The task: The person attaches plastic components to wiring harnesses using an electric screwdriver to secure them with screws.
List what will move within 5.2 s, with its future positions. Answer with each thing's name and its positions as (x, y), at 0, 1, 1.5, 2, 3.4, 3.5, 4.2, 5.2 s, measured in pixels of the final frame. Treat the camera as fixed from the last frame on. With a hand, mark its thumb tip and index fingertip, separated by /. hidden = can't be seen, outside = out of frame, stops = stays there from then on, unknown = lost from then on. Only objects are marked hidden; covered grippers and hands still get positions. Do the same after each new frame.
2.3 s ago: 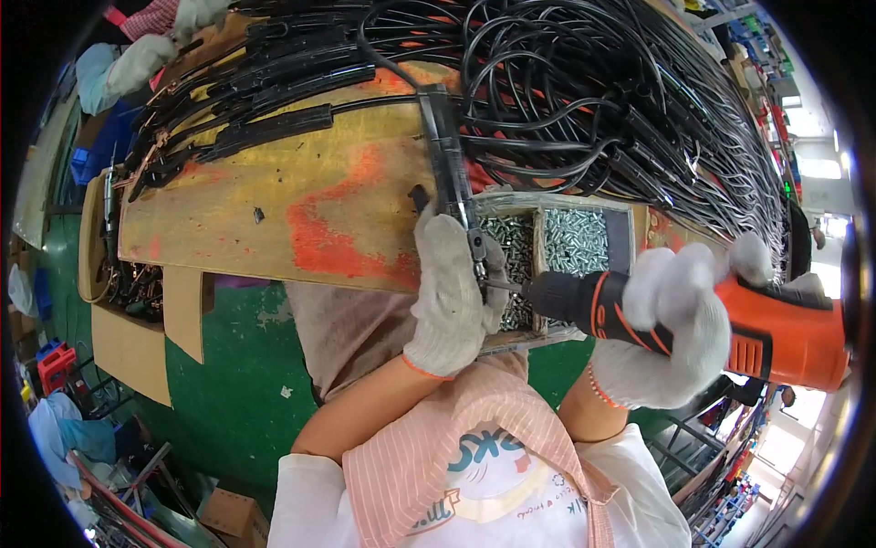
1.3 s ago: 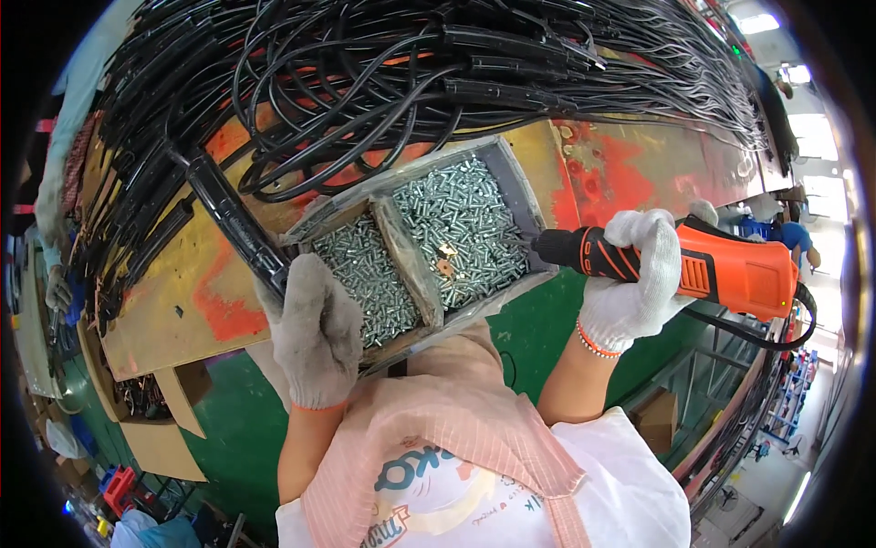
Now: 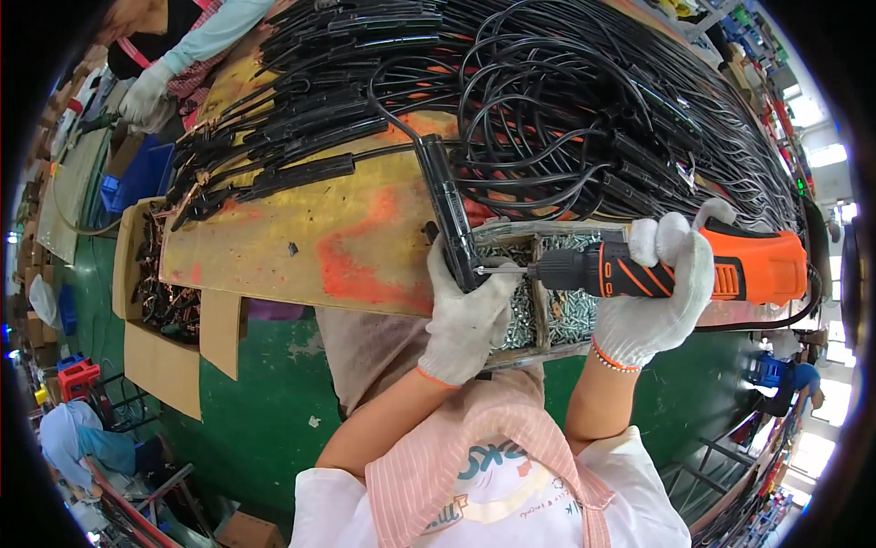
orange and black electric screwdriver: (673, 267) (645, 240) (691, 293) (702, 359) (617, 319) (602, 283) (503, 190) (494, 275)
black electrode holder with cable: (448, 212) (456, 217) (436, 216) (713, 73) hidden hidden hidden hidden
left hand: (509, 270)/(471, 241) (507, 275)/(461, 241) (483, 278)/(453, 249) (739, 140)/(726, 136) (403, 237)/(383, 208) (406, 227)/(396, 207) (403, 230)/(386, 197) (268, 227)/(261, 229)
right hand: (697, 249)/(695, 233) (640, 213)/(689, 155) (654, 262)/(697, 225) (714, 350)/(726, 329) (581, 339)/(608, 289) (569, 313)/(602, 253) (509, 201)/(518, 133) (617, 307)/(615, 314)

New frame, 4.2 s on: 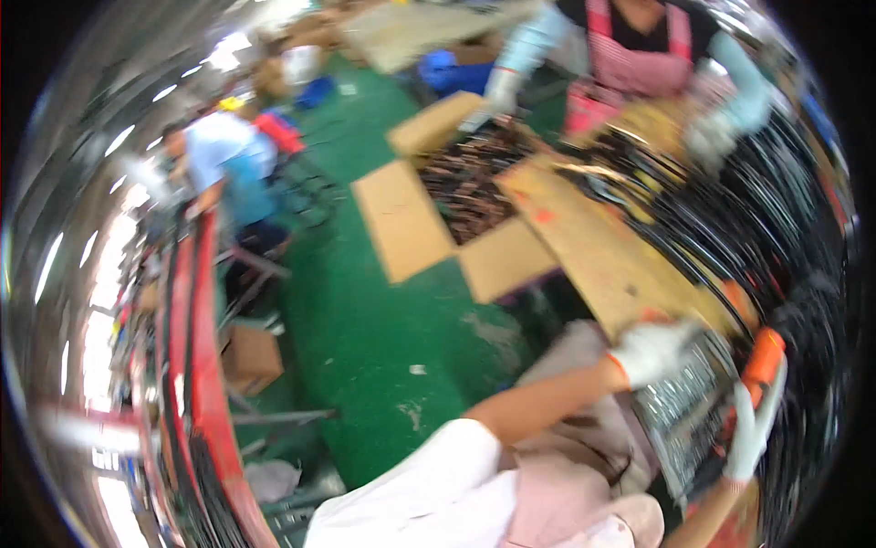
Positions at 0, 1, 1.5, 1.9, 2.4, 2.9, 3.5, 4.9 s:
orange and black electric screwdriver: (746, 390) (704, 430) stops
black electrode holder with cable: (675, 258) (675, 258) (675, 258) (675, 258) (659, 257) (704, 271) (689, 309) (551, 283)
left hand: (686, 355)/(693, 326) (616, 255)/(610, 250) (621, 226)/(616, 222) (570, 201)/(577, 190) (592, 179)/(592, 167) (576, 166)/(570, 148) (525, 256)/(530, 241) (448, 283)/(470, 266)
right hand: (741, 399)/(773, 366) (690, 524)/(685, 527) (712, 504)/(713, 505) (750, 378)/(774, 352) (676, 284)/(682, 258) (710, 306)/(718, 279) (701, 342)/(710, 309) (578, 316)/(579, 306)

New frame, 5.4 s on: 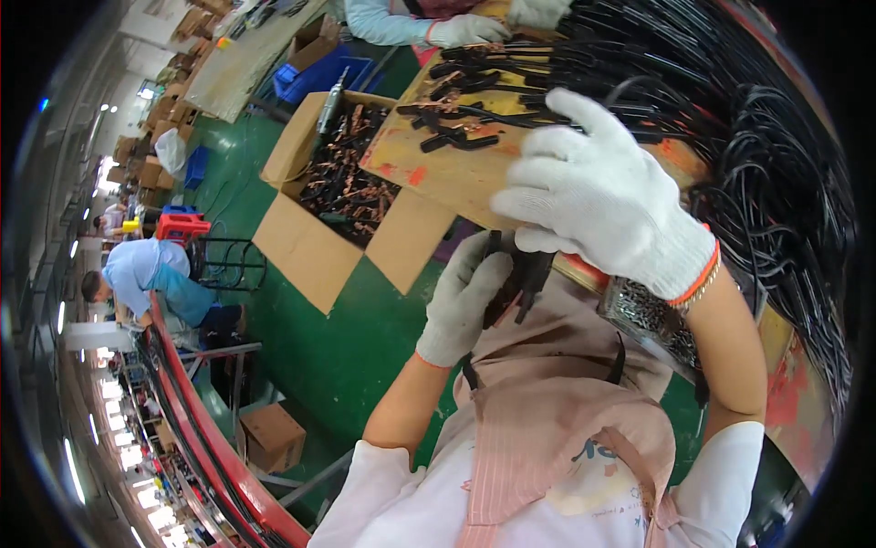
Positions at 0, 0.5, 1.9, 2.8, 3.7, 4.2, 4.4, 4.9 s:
orange and black electric screwdriver: hidden hidden (697, 306) (769, 327) (771, 300) (794, 299) (786, 305) (782, 321)
black electrode holder with cable: (528, 270) (645, 225) (577, 177) (602, 185) (602, 183) (595, 185) (598, 184) (611, 192)
left hand: (498, 261)/(506, 239) (603, 266)/(606, 241) (618, 229)/(610, 198) (631, 227)/(623, 251) (633, 234)/(622, 253) (631, 239)/(623, 251) (636, 240)/(626, 255) (658, 249)/(645, 260)
right hand: (542, 243)/(531, 212) (668, 130)/(640, 124) (706, 308)/(726, 285) (789, 327)/(811, 286) (716, 250)/(744, 225) (785, 309)/(820, 262) (797, 308)/(816, 258) (762, 297)/(800, 263)

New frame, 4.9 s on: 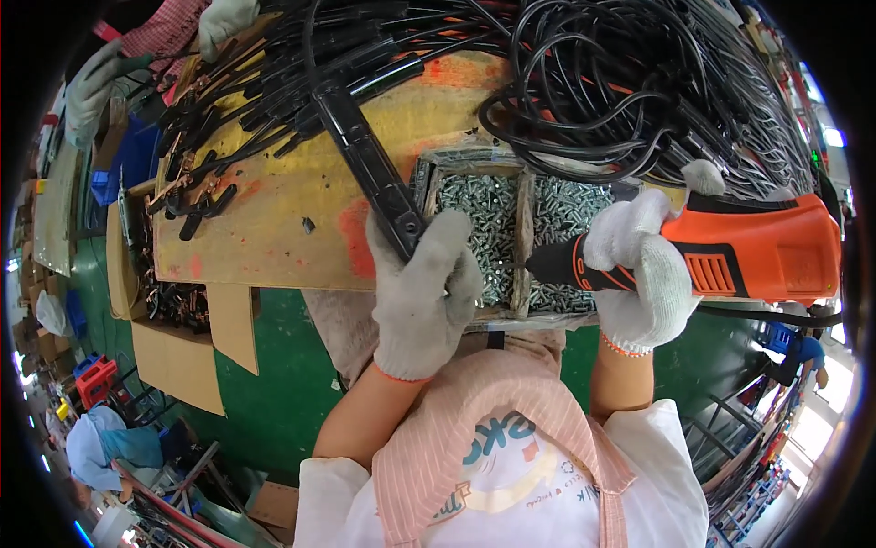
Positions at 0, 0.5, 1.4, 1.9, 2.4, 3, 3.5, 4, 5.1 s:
orange and black electric screwdriver: (687, 255) (708, 251) (705, 291) (667, 312) (773, 329) (753, 246) (775, 269) (746, 248) (661, 169)
black electrode holder with cable: (372, 170) (373, 162) (383, 164) (393, 149) (386, 162) (383, 164) (381, 161) (381, 153) (387, 158)
left hand: (453, 219)/(442, 241) (444, 214)/(448, 231) (361, 213)/(449, 220) (389, 201)/(421, 195) (404, 224)/(443, 216) (372, 213)/(414, 223) (385, 211)/(412, 216) (448, 221)/(426, 214) (475, 220)/(441, 190)
right hand: (641, 236)/(694, 152) (719, 229)/(738, 154) (738, 271)/(769, 169) (744, 316)/(764, 128) unknown

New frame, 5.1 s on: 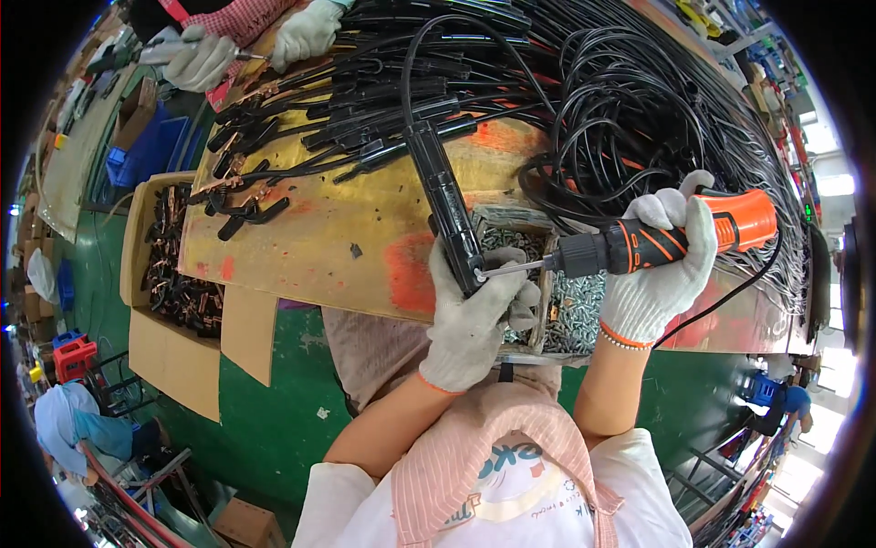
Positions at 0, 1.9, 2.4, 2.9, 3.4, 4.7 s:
orange and black electric screwdriver: (664, 240) (760, 403) (626, 265) (653, 249) stops
black electrode holder with cable: (446, 205) (776, 165) hidden hidden hidden hidden
black electrode holder with cable: (397, 151) (397, 151) (397, 151) (397, 151) (354, 217) (501, 199)
left hand: (516, 268)/(485, 240) (790, 216)/(776, 177) (484, 221)/(469, 176) (236, 235)/(230, 220) (225, 302)/(207, 280) (464, 209)/(425, 114)
right hand: (702, 205)/(703, 179) (765, 399)/(771, 383) (598, 272)/(639, 219) (489, 197)/(466, 161) (405, 186)/(390, 165) (588, 32)/(562, 44)

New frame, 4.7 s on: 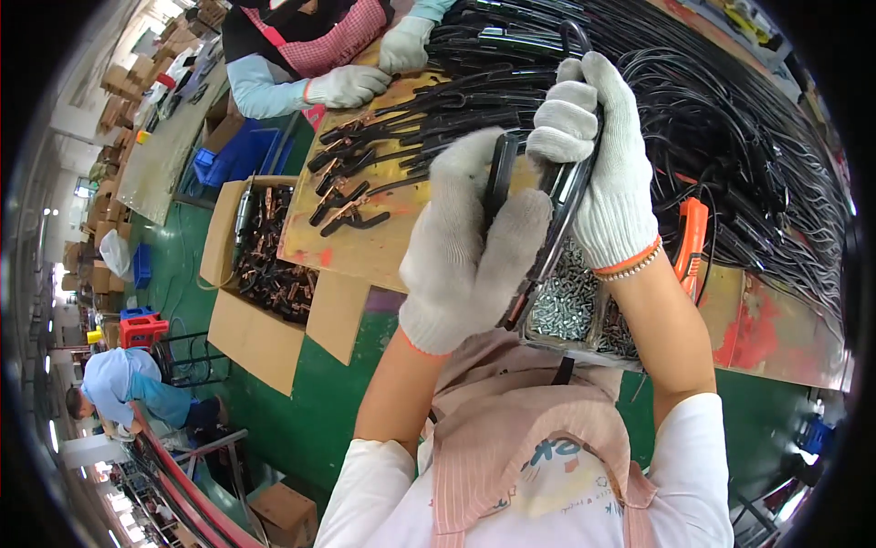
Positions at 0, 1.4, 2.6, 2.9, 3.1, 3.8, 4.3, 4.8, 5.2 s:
orange and black electric screwdriver: (688, 260) (747, 318) (742, 254) (735, 270) (719, 264) (713, 256) (720, 279) (712, 287) (713, 298)
black electrode holder with cable: (561, 205) (498, 200) (503, 197) (514, 207) (514, 208) (508, 207) (513, 202) (518, 201) (510, 198)
left hand: (523, 203)/(493, 134) (520, 238)/(531, 262) (552, 258)/(524, 234) (545, 258)/(544, 253) (538, 252)/(551, 254) (486, 231)/(545, 244) (490, 231)/(560, 263) (525, 232)/(535, 236) (549, 255)/(528, 235)
right hand: (604, 61)/(585, 74) (791, 290)/(786, 236) (763, 224)/(777, 193) (765, 245)/(780, 203) (742, 226)/(756, 199) (743, 226)/(755, 191) (745, 253)/(752, 192) (694, 271)/(749, 185) (666, 250)/(730, 186)

